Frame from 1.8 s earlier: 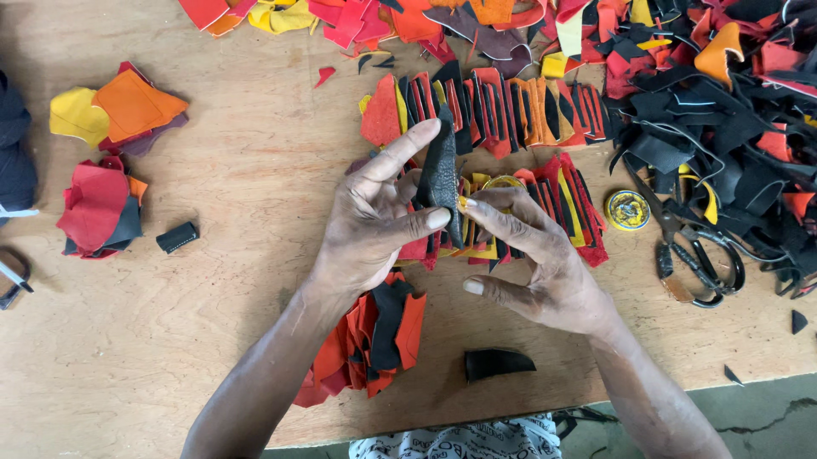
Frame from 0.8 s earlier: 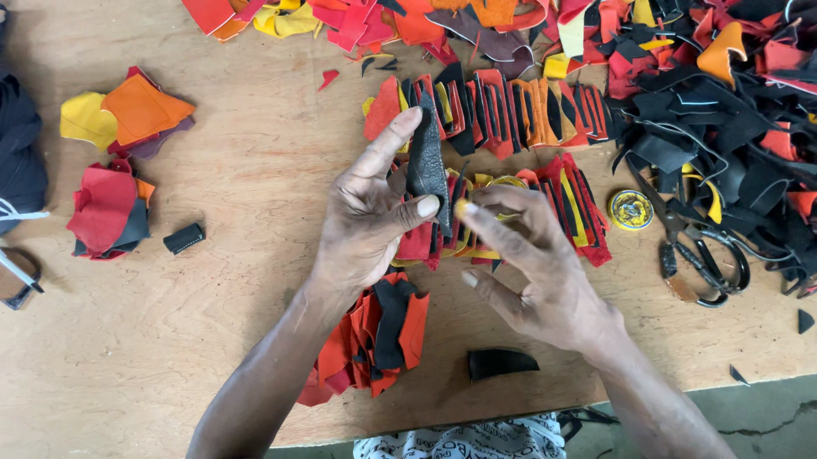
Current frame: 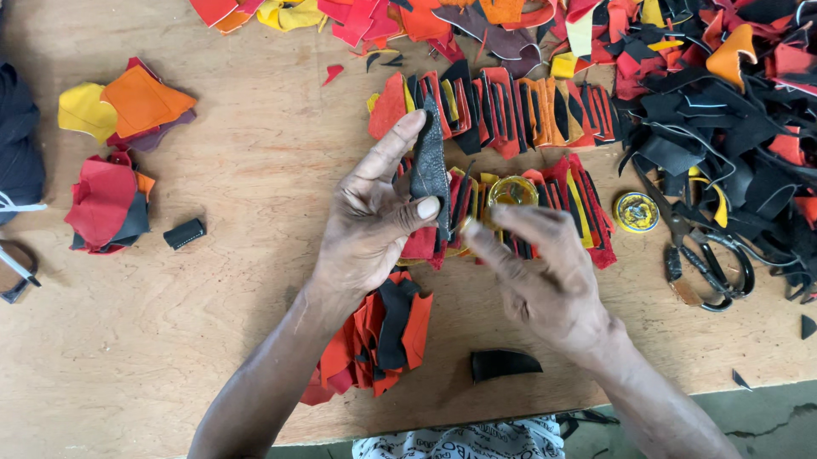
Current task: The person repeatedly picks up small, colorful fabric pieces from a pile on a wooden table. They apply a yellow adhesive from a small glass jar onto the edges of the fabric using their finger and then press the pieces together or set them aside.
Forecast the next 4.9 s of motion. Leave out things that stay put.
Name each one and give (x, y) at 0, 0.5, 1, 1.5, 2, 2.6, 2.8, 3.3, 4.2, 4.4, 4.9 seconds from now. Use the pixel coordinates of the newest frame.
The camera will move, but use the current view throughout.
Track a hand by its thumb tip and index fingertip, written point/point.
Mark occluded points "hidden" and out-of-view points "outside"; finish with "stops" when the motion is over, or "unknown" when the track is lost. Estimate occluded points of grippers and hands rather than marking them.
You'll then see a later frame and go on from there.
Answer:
small black leather piece: (430, 166) (441, 181) (454, 208) (459, 228) (452, 221) (406, 163) (378, 169) (384, 121) stops
left hand: (433, 210)/(418, 119) (436, 216)/(430, 136) (433, 234)/(444, 161) (436, 250)/(456, 177) (435, 243)/(448, 169) (408, 200)/(388, 112) (386, 205)/(375, 193) (386, 143)/(386, 121) (389, 132)/(388, 104) (373, 147)/(373, 129) (408, 333)/(414, 310)
right hand: (505, 252)/(463, 234) (495, 258)/(455, 226) (506, 243)/(464, 208) (529, 226)/(490, 165) (513, 236)/(475, 188) (488, 301)/(439, 282) (508, 285)/(472, 258) (509, 263)/(483, 232) (511, 259)/(498, 226) (523, 254)/(508, 223) (529, 272)/(505, 212)

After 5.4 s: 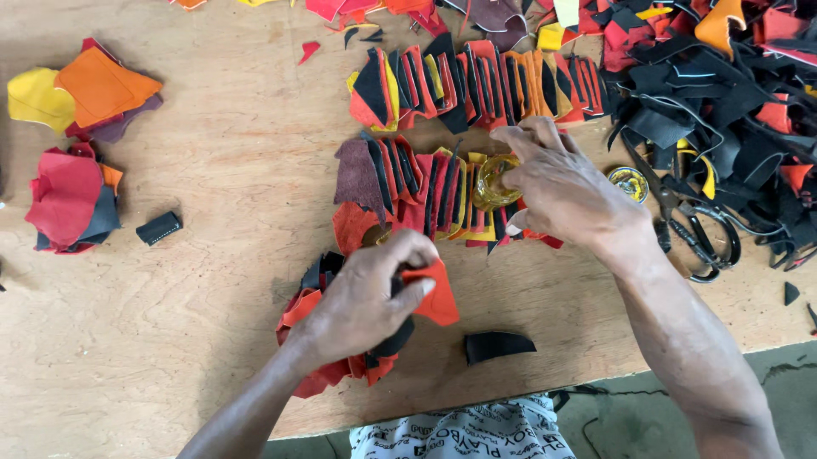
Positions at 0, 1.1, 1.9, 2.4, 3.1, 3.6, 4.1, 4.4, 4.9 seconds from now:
orange-red leather piece: (433, 292) (422, 244) (416, 247) (400, 221) (402, 210) (431, 255) (426, 244) (404, 209) (454, 266)
left hand: (428, 285)/(427, 262) (416, 260)/(418, 210) (408, 260)/(405, 211) (397, 236)/(388, 185) (401, 226)/(389, 170) (420, 261)/(424, 209) (419, 252)/(418, 200) (401, 225)/(389, 174) (455, 273)/(440, 197)
right hand: (527, 222)/(501, 185) (460, 318)/(449, 192) (449, 314)/(435, 220) (444, 307)/(425, 229) (447, 283)/(429, 236) (475, 246)/(447, 207) (457, 262)/(441, 209) (453, 288)/(434, 247) (470, 255)/(456, 163)

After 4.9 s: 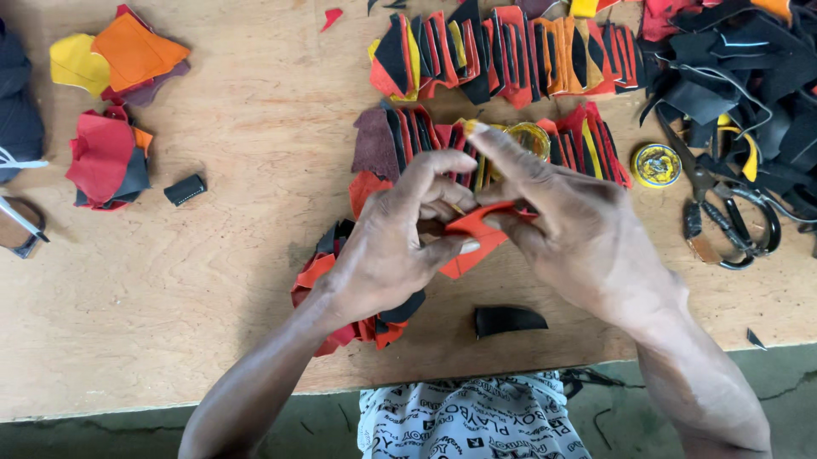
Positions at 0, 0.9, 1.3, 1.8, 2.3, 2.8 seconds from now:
orange-red leather piece: (476, 236) (498, 195) (522, 161) (503, 113) (488, 100) (485, 103)
wide black leather piece: (403, 305) (427, 279) (420, 216) (413, 155) (412, 138) (417, 142)
left hand: (477, 245)/(466, 166) (421, 313)/(428, 249) (426, 208)/(423, 144) (413, 148)/(411, 96) (408, 132)/(391, 97) (412, 138)/(398, 99)
right hand: (494, 227)/(484, 129) (531, 209)/(556, 131) (546, 194)/(590, 106) (527, 145)/(566, 66) (512, 130)/(546, 53) (512, 132)/(537, 60)

